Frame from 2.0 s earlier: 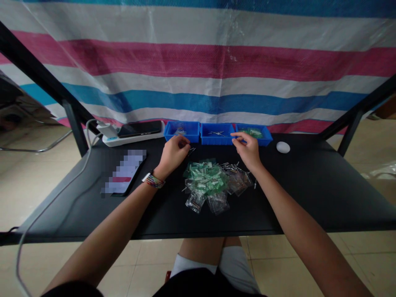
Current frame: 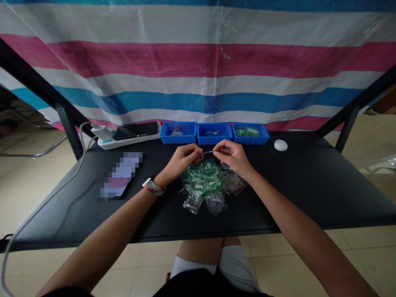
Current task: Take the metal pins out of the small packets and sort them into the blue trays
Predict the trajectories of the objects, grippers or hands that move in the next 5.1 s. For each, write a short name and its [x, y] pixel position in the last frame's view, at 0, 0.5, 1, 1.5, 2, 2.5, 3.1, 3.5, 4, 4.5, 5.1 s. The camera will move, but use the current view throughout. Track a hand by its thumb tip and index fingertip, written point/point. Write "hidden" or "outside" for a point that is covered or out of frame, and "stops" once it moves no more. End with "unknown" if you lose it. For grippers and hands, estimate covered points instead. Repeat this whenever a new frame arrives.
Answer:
thin metal pin: hidden hidden hidden hidden hidden hidden [200, 157] [208, 156] [209, 153] stops
left hand: [205, 150]/[201, 159] [207, 154]/[203, 155] [203, 149]/[202, 158] [206, 154]/[202, 157] [206, 155]/[201, 154] [198, 154]/[198, 154] [199, 161]/[200, 159] [205, 157]/[207, 157] [205, 153]/[203, 159] [207, 155]/[203, 157] [205, 151]/[201, 153]
right hand: [212, 153]/[215, 152] [213, 149]/[215, 153] [212, 152]/[215, 152] [212, 153]/[214, 151] [212, 153]/[217, 152] [226, 137]/[223, 132] [218, 150]/[213, 152] [210, 153]/[213, 160] [211, 152]/[214, 151] [215, 146]/[216, 151] [211, 152]/[214, 153]

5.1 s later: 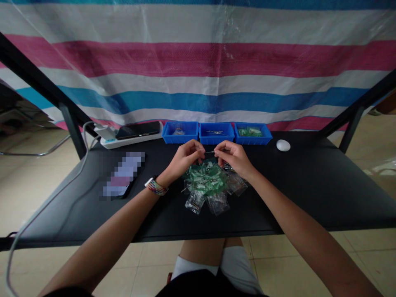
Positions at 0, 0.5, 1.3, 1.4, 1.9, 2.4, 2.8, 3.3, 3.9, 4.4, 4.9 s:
small green plastic packet: hidden hidden hidden hidden [211, 163] [211, 163] [211, 166] [212, 154] [212, 149] stops
left hand: [207, 151]/[204, 153] [207, 153]/[205, 158] [209, 155]/[204, 154] [209, 156]/[203, 154] [204, 158]/[205, 158] [208, 165]/[209, 161] [206, 164]/[208, 161] [208, 153]/[205, 148] [209, 153]/[203, 154] [203, 145]/[205, 161] [209, 151]/[204, 157]
right hand: [213, 151]/[216, 152] [213, 152]/[217, 151] [213, 152]/[217, 152] [213, 153]/[217, 151] [235, 132]/[234, 133] [217, 149]/[217, 151] [214, 162]/[215, 162] [217, 147]/[220, 147] [212, 152]/[214, 148] [213, 150]/[214, 149] [218, 143]/[213, 141]

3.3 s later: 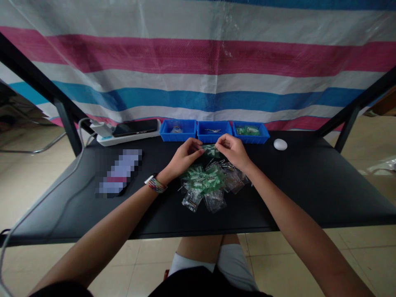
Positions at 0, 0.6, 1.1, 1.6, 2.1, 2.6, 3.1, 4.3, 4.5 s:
small green plastic packet: [210, 152] [209, 147] [210, 150] [208, 147] [208, 147] [207, 147] [207, 151] [244, 130] [247, 130]
left hand: [205, 152]/[203, 146] [206, 151]/[200, 152] [200, 143]/[202, 159] [206, 149]/[201, 155] [208, 150]/[201, 155] [202, 142]/[201, 156] [204, 147]/[205, 155] [205, 154]/[205, 156] [206, 162]/[210, 163]
right hand: [214, 145]/[218, 146] [209, 151]/[211, 146] [210, 149]/[211, 147] [215, 142]/[211, 140] [208, 150]/[207, 149] [211, 144]/[210, 149] [211, 150]/[205, 139] [244, 130]/[243, 124] [231, 140]/[230, 142]

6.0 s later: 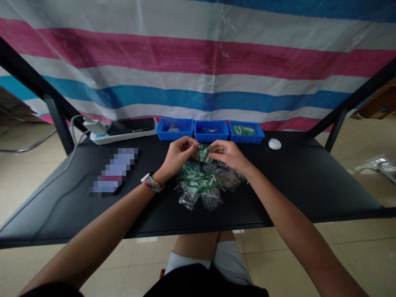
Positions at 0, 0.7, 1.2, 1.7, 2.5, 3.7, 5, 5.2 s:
small green plastic packet: [203, 153] [206, 145] [205, 149] [205, 147] [204, 147] [241, 131] stops
left hand: [201, 145]/[198, 147] [204, 148]/[196, 155] [202, 146]/[201, 154] [204, 148]/[201, 150] [204, 148]/[203, 153] [203, 155]/[204, 154] [203, 162]/[211, 161] [203, 161]/[211, 161]
right hand: [206, 156]/[208, 151] [207, 149]/[210, 146] [213, 147]/[206, 150] [207, 147]/[207, 145] [211, 146]/[206, 143] [243, 134]/[244, 131] [215, 154]/[213, 156] [213, 157]/[213, 158]

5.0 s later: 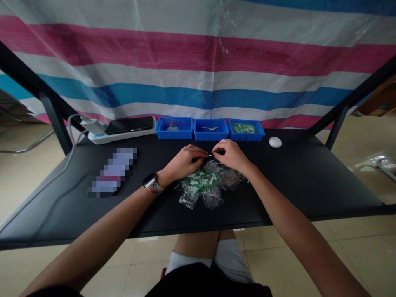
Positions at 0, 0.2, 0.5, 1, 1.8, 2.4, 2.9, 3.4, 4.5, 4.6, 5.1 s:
thin metal pin: [210, 155] [210, 155] [206, 150] [206, 147] [204, 146] [204, 146] [213, 134] hidden hidden hidden hidden
left hand: [202, 161]/[211, 160] [203, 160]/[211, 160] [201, 148]/[202, 152] [202, 147]/[199, 152] [199, 144]/[198, 151] [203, 146]/[199, 149] [200, 148]/[199, 145] [202, 161]/[206, 160] [202, 152]/[203, 157] [202, 151]/[203, 155] [203, 151]/[200, 151]
right hand: [215, 152]/[213, 155] [213, 155]/[212, 157] [213, 151]/[213, 153] [211, 149]/[212, 147] [209, 146]/[212, 150] [209, 147]/[211, 145] [216, 136]/[219, 136] [216, 147]/[212, 148] [212, 151]/[213, 151] [212, 151]/[213, 149] [209, 147]/[211, 147]

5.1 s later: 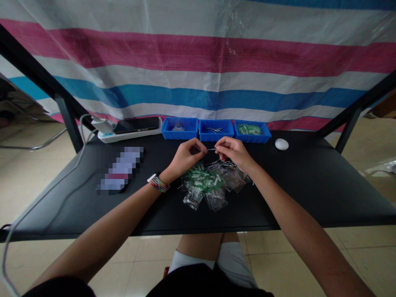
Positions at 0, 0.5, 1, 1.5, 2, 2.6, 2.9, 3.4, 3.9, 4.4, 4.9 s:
thin metal pin: [211, 149] [211, 148] [212, 148] [220, 126] hidden hidden hidden hidden hidden hidden hidden
thin metal pin: hidden hidden hidden hidden hidden [210, 151] [208, 149] [210, 145] [214, 138] hidden hidden
left hand: [208, 152]/[205, 152] [207, 147]/[206, 155] [208, 150]/[204, 152] [208, 161]/[209, 160] [207, 163]/[208, 164] [208, 153]/[207, 152] [204, 144]/[203, 154] [207, 147]/[204, 148] [205, 148]/[202, 143] [205, 160]/[211, 160] [206, 159]/[211, 159]
right hand: [215, 147]/[216, 147] [215, 150]/[217, 145] [215, 146]/[217, 147] [225, 131]/[225, 130] [223, 141]/[219, 143] [213, 150]/[211, 148] [213, 148]/[213, 145] [215, 142]/[216, 148] [219, 137]/[220, 140] [223, 148]/[221, 147] [223, 157]/[221, 158]

